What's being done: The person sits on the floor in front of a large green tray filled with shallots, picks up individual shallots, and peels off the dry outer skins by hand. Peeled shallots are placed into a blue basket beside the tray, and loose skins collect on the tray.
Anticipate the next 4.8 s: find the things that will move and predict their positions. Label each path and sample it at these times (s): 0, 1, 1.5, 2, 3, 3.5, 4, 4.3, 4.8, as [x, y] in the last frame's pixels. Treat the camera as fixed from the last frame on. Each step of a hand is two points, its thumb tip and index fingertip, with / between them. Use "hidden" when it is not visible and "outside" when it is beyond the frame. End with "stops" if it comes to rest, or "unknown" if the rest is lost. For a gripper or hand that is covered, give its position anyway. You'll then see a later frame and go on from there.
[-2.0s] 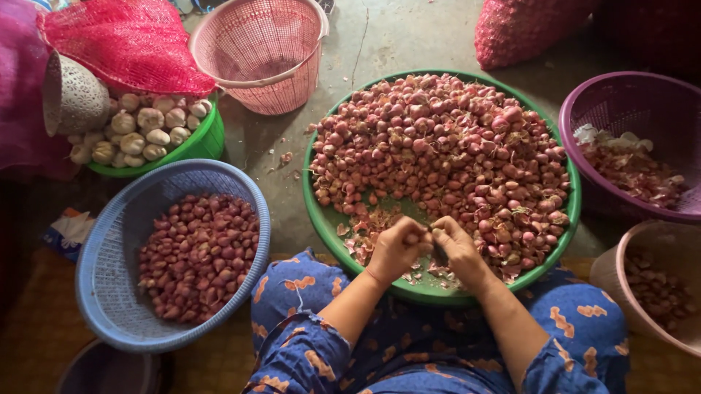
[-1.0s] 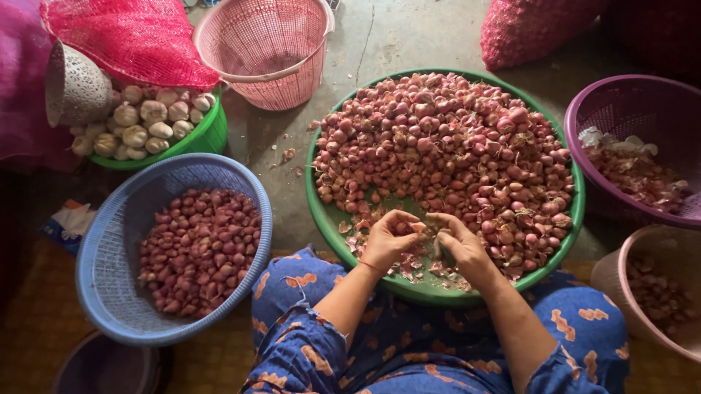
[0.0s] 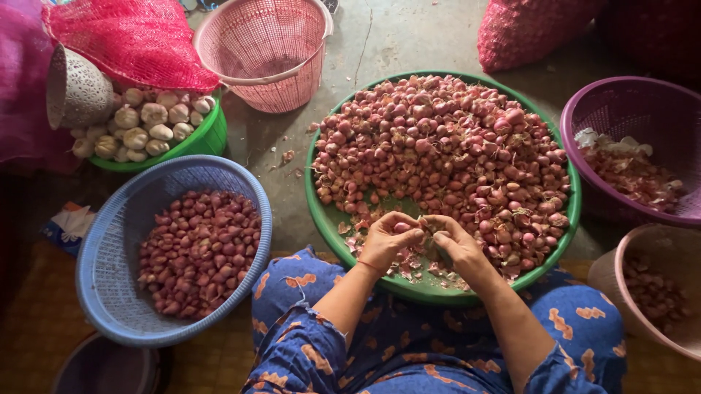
right hand: [438, 235]/[426, 221] [440, 230]/[430, 214] [438, 237]/[427, 225] [427, 237]/[426, 232] [428, 235]/[417, 218] [433, 235]/[425, 222] [437, 230]/[426, 217] [433, 230]/[425, 221] [429, 238]/[438, 207]

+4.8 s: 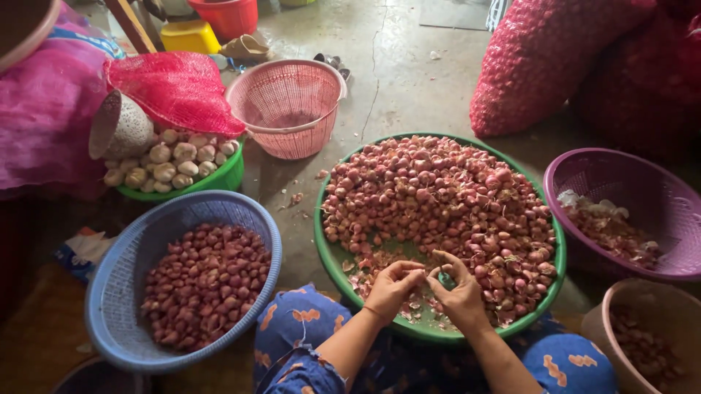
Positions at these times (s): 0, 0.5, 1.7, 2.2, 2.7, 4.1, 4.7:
small knife with teal handle: [444, 277] [446, 273] [431, 265] [441, 269] [430, 270] [434, 279] [440, 270]
left hand: [419, 273]/[422, 269] [286, 242]/[262, 228] [421, 256]/[416, 256] [425, 271]/[419, 266] [421, 267]/[417, 264] [360, 241]/[359, 230] [424, 274]/[422, 266]
right hand: [428, 278]/[436, 251] [430, 273]/[429, 257] [414, 267]/[413, 256] [426, 272]/[421, 265] [426, 272]/[423, 264] [433, 268]/[427, 258] [424, 266]/[420, 261]

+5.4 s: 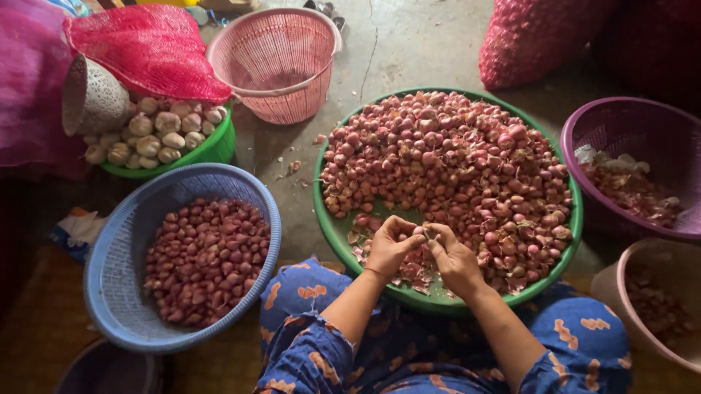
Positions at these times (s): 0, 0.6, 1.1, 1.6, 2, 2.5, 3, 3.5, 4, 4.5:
small knife with teal handle: [430, 240] [456, 241] [428, 225] [430, 233] [426, 236] [444, 240] [435, 244] [437, 244] [445, 234] [445, 244]
shallot: [421, 232] [407, 235] [407, 225] [415, 227] [418, 231] [422, 236] [417, 234] [415, 235] hidden hidden
left hand: [422, 235]/[415, 228] [408, 224]/[406, 227] [408, 219]/[407, 215] [416, 230]/[413, 223] [417, 234]/[415, 227] [418, 233]/[419, 231] [418, 238]/[416, 226] [419, 239]/[418, 231] [304, 221]/[273, 196] [381, 220]/[375, 212]
right hand: [431, 242]/[426, 228] [451, 230]/[452, 214] [414, 222]/[416, 214] [433, 228]/[425, 219] [429, 239]/[423, 228] [427, 239]/[427, 236] [435, 239]/[425, 230] [437, 244]/[426, 230] [439, 237]/[432, 220] [431, 247]/[431, 234]

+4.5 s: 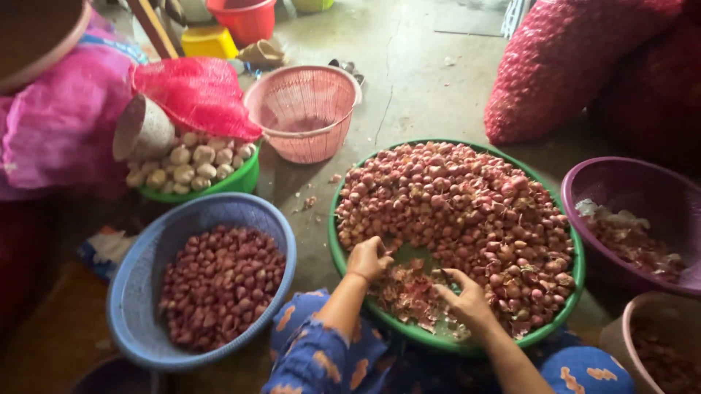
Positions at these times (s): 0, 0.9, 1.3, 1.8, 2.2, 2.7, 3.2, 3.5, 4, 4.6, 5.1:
small knife with teal handle: [451, 285] [433, 284] [433, 287] [438, 291] [443, 293] [442, 290] [447, 279] [448, 278] [456, 283] stops
shallot: [386, 253] [418, 273] [423, 279] [421, 286] [424, 287] [422, 286] hidden hidden hidden hidden hidden
left hand: [391, 258]/[386, 250] [420, 278]/[417, 267] [424, 283]/[423, 279] [427, 291]/[421, 281] [428, 292]/[422, 283] [428, 291]/[419, 281] [397, 242]/[400, 235] [393, 245]/[393, 238] [403, 244]/[403, 240] [437, 282]/[434, 282] [432, 283]/[430, 281]
right hand: [437, 287]/[438, 275] [431, 285]/[424, 267] [433, 287]/[429, 278] [437, 290]/[429, 279] [441, 290]/[430, 278] [440, 290]/[430, 274] [448, 278]/[441, 266] [449, 274]/[442, 265] [445, 282]/[444, 270] [443, 283]/[439, 276] [448, 278]/[441, 276]

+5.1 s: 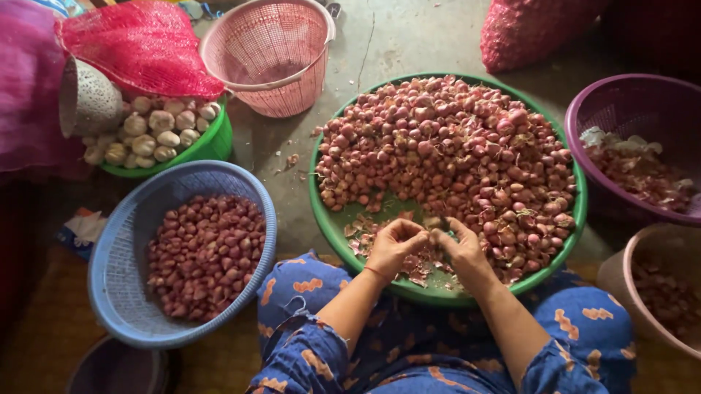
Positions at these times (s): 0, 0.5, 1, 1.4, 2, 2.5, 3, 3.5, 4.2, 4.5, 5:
small knife with teal handle: [447, 232] [431, 242] [440, 239] [449, 237] [443, 237] [444, 236] [441, 234] [430, 238] [444, 241] [443, 241] [446, 224]
left hand: [422, 236]/[420, 234] [419, 233]/[415, 231] [427, 242]/[425, 234] [425, 240]/[427, 232] [414, 236]/[412, 228] [364, 194]/[367, 192] [420, 230]/[418, 230] [415, 230]/[412, 228] [318, 218]/[301, 208] [356, 190]/[353, 188] [411, 207]/[412, 206]
right hand: [437, 231]/[430, 229] [431, 241]/[424, 230] [435, 239]/[431, 234] [435, 234]/[434, 238] [426, 243]/[427, 225] [429, 242]/[428, 226] [422, 238]/[419, 231] [433, 237]/[424, 222] [446, 230]/[433, 220] [443, 226]/[433, 216] [430, 228]/[429, 216]

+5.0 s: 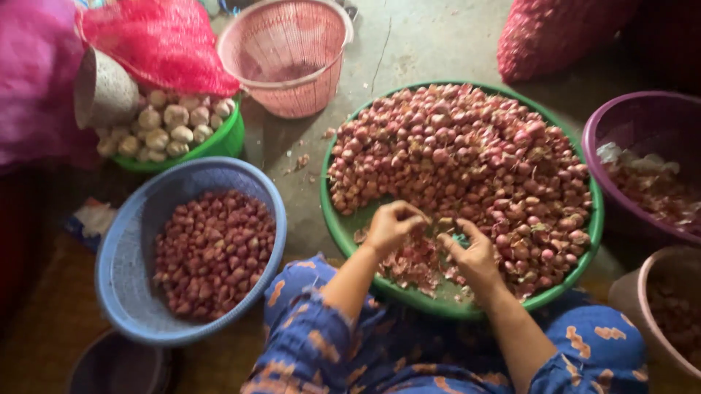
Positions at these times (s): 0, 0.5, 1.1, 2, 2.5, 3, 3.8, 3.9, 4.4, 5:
small knife with teal handle: [459, 236] [445, 247] [445, 251] [452, 252] [447, 242] [458, 239] [448, 246] [449, 245] [440, 246] [439, 244]
shallot: [424, 221] [435, 237] [439, 247] hidden hidden hidden hidden hidden hidden hidden
left hand: [424, 217]/[425, 216] [430, 240]/[429, 237] [442, 253]/[439, 248] [381, 185]/[378, 182] [426, 237]/[422, 236] [429, 239]/[429, 232] [425, 233]/[424, 239] [425, 235]/[425, 238] [429, 242]/[422, 234] [433, 248]/[425, 241]
right hand: [442, 240]/[442, 228] [447, 246]/[437, 230] [448, 244]/[444, 245] [453, 238]/[444, 231] [432, 249]/[431, 239] [442, 241]/[438, 235] [431, 247]/[430, 240] stops

